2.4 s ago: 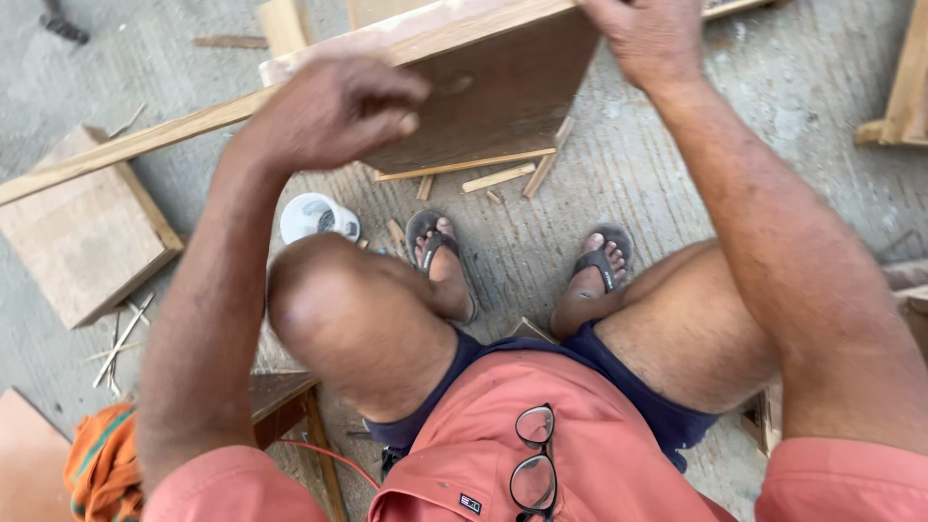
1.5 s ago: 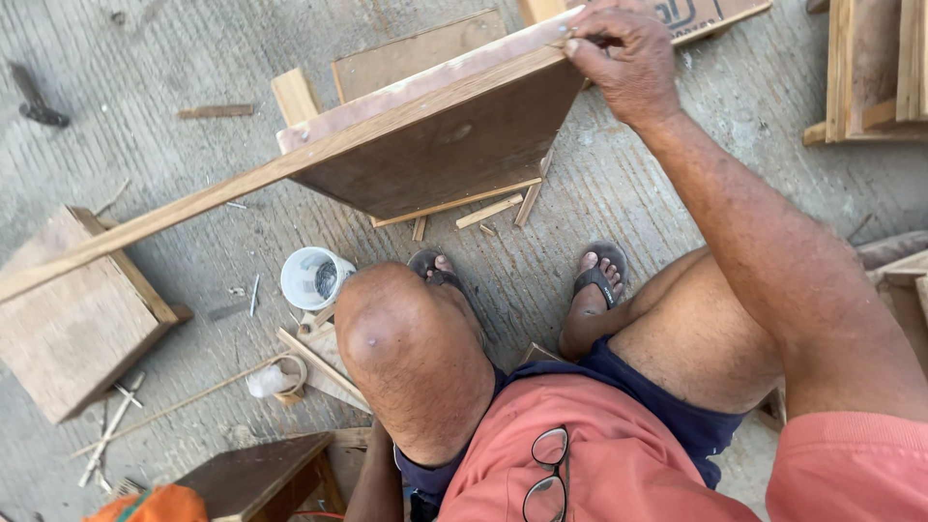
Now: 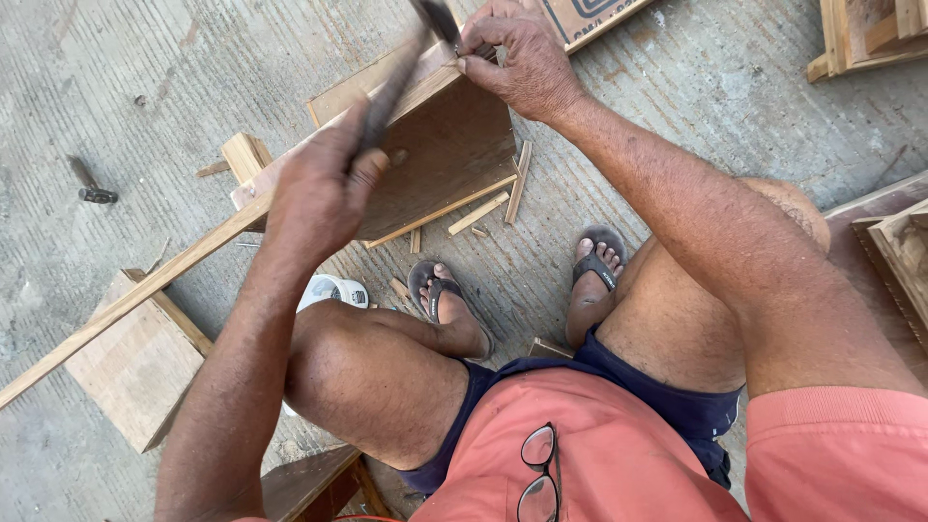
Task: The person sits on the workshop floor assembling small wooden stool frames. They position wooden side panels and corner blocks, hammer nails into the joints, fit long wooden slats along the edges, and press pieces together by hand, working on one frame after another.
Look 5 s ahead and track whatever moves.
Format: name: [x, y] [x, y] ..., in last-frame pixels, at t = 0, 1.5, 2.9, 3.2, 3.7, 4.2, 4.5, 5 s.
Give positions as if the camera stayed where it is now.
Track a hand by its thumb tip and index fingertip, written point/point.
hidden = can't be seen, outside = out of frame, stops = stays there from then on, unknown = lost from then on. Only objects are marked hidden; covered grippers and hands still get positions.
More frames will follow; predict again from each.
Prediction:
wooden stool frame: [413, 152] [409, 147] [406, 148] [411, 144] [405, 147] [388, 147] [394, 150] [412, 153]
long wooden slat: [218, 236] [234, 216] [227, 227] [237, 217] [220, 231] [234, 222] [228, 223] [237, 217]
hammer with dark wooden handle: [392, 90] [367, 122] [295, 100] [334, 98] [229, 106] [414, 123] [351, 91] [383, 107]
left hand: [376, 149]/[340, 86] [378, 192]/[342, 139] [351, 179]/[284, 111] [357, 194]/[305, 134] [361, 190]/[298, 123] [384, 199]/[339, 127] [368, 190]/[319, 128] [363, 185]/[333, 127]
right hand: [463, 62]/[468, 57] [487, 61]/[481, 35] [486, 70]/[486, 57] [487, 71]/[485, 55] [495, 71]/[491, 62] [487, 75]/[488, 63] [488, 73]/[486, 60] [492, 72]/[496, 60]

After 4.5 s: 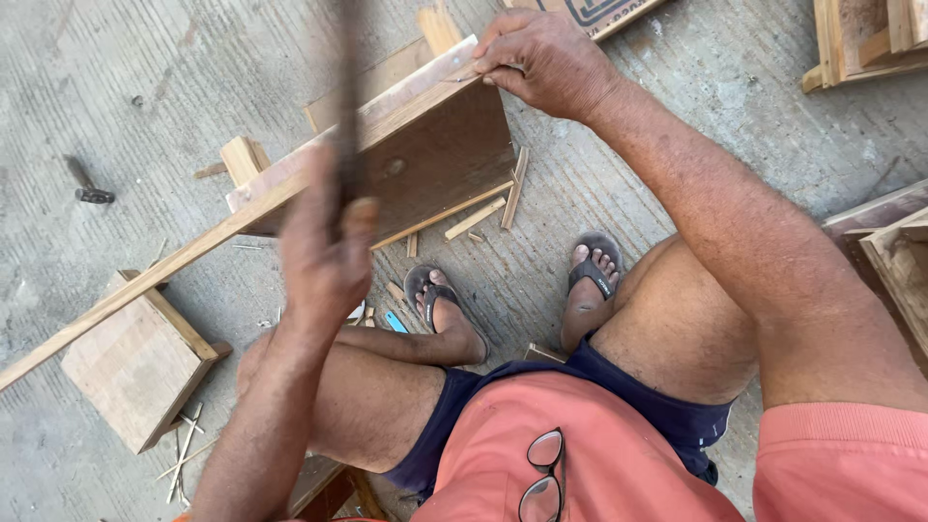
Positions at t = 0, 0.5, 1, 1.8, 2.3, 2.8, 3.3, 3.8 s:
wooden stool frame: [392, 157] [409, 159] [412, 149] [416, 142] [427, 124] [418, 129] [428, 123] [432, 116]
long wooden slat: [225, 229] [233, 223] [198, 247] [171, 266] [177, 223] [229, 286] [247, 288] [310, 266]
hammer with dark wooden handle: [348, 101] [380, 117] hidden hidden hidden hidden hidden hidden
left hand: [364, 199]/[316, 138] [360, 192]/[330, 135] [389, 353]/[378, 338] [271, 203]/[278, 196] [265, 180]/[270, 166] [356, 225]/[361, 225] [387, 226]/[391, 239] [390, 221]/[392, 230]
right hand: [486, 81]/[484, 68] [490, 80]/[494, 68] [512, 33]/outside [531, 16]/outside outside [525, 169]/[532, 112] [530, 181]/[530, 142] [537, 119]/[546, 83]

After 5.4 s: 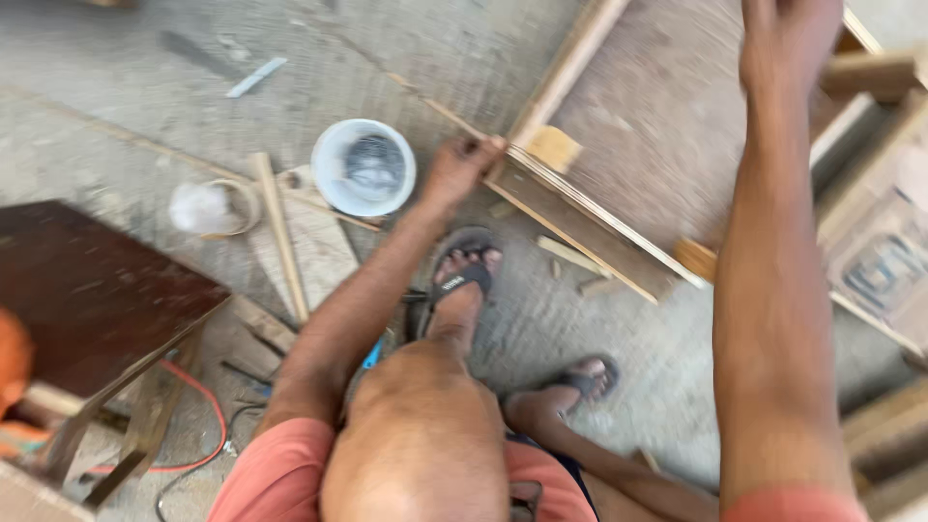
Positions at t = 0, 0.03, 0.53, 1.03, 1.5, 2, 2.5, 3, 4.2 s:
wooden stool frame: [682, 123] [676, 115] [694, 137] [656, 166] [611, 154] [623, 171] [658, 197] [669, 175] [680, 185]
long wooden slat: [392, 77] [403, 80] [479, 105] [513, 123] hidden hidden hidden [517, 137] [465, 121]
blue hacksaw blade: [373, 354] [373, 354] [373, 354] [373, 354] [373, 354] [373, 354] [373, 354] [347, 323] [478, 195]
short wooden strip: [281, 236] [281, 236] [281, 236] [281, 236] [281, 236] [254, 310] [244, 297] stops
left hand: [508, 135]/[497, 138] [507, 138]/[498, 137] [405, 286]/[383, 269] [406, 314]/[395, 288] [393, 345]/[397, 330] [306, 300]/[300, 292] [381, 306]/[370, 302] [390, 319]/[377, 312] [466, 187]/[463, 143]
right hand: [737, 10]/outside [737, 10]/outside [534, 168]/[583, 121] [555, 165]/[600, 111] [564, 164]/[608, 127] [560, 165]/[607, 126] [555, 170]/[597, 120] [545, 163]/[589, 110] [514, 159]/[558, 106]

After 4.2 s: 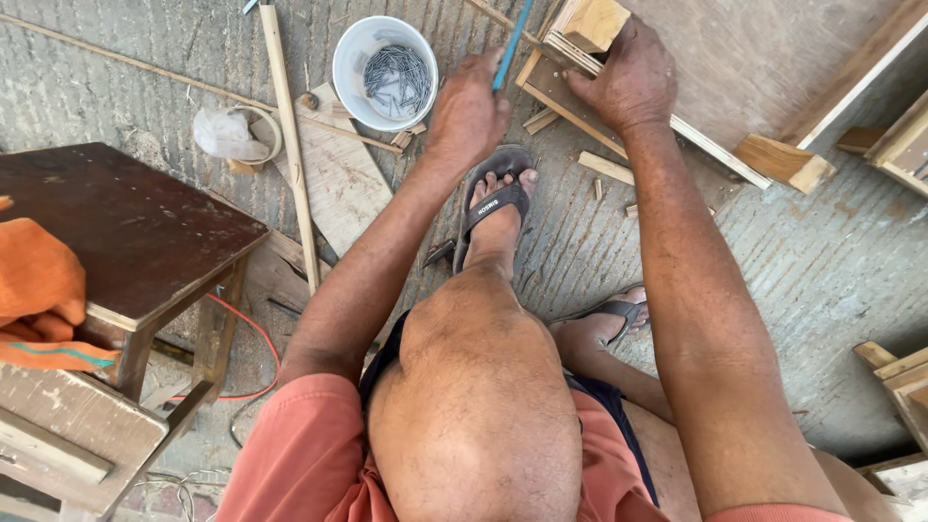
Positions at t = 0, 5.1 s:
wooden stool frame: [754, 65] [699, 92]
blue hacksaw blade: [512, 46] [475, 135]
left hand: [499, 96]/[494, 45] [439, 179]/[424, 174]

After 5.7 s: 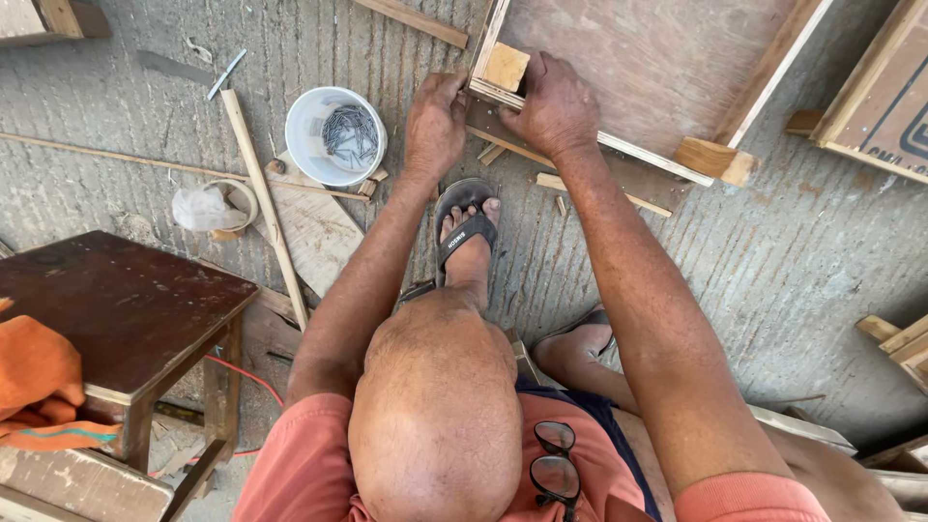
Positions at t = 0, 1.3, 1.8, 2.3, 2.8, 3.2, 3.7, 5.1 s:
wooden stool frame: [645, 65] [622, 54] [631, 44] [648, 115] [696, 100] [718, 105] [722, 139] [671, 141]
left hand: [462, 87]/[468, 53] [500, 108]/[477, 54] [520, 104]/[488, 41] [543, 153]/[526, 122] [512, 195]/[494, 156] [445, 125]/[425, 56] [445, 46]/outside [656, 157]/[745, 9]
right hand: [490, 101]/[519, 45] [752, 141]/[777, 123] [719, 85]/[738, 60] [697, 222]/[794, 182] [670, 218]/[764, 187] [597, 101]/[682, 34] [676, 92]/[770, 7] [778, 347]/[851, 310]

